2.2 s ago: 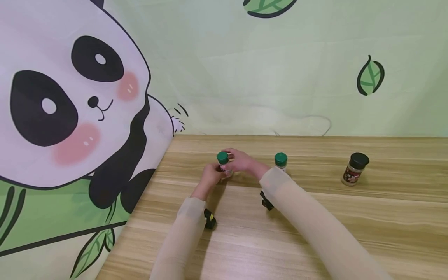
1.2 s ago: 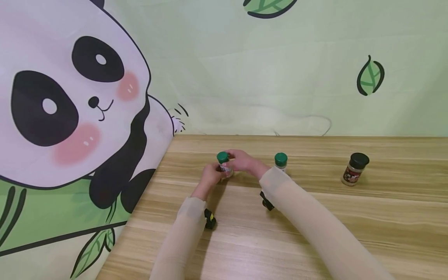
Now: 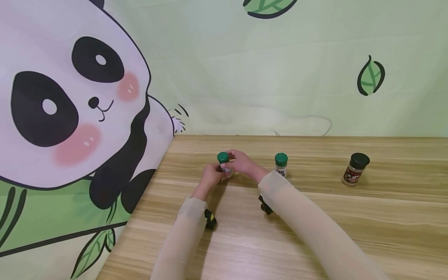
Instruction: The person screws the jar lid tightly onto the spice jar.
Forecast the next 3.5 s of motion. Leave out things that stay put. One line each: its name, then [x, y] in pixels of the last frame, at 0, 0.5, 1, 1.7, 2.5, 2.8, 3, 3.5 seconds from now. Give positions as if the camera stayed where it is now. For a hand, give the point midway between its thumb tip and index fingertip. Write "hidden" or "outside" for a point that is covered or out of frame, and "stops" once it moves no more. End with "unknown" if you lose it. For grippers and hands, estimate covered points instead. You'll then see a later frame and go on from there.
right hand: [220, 158] [220, 158] [219, 158] [220, 157] [219, 157] [222, 154] [227, 151] [243, 158]

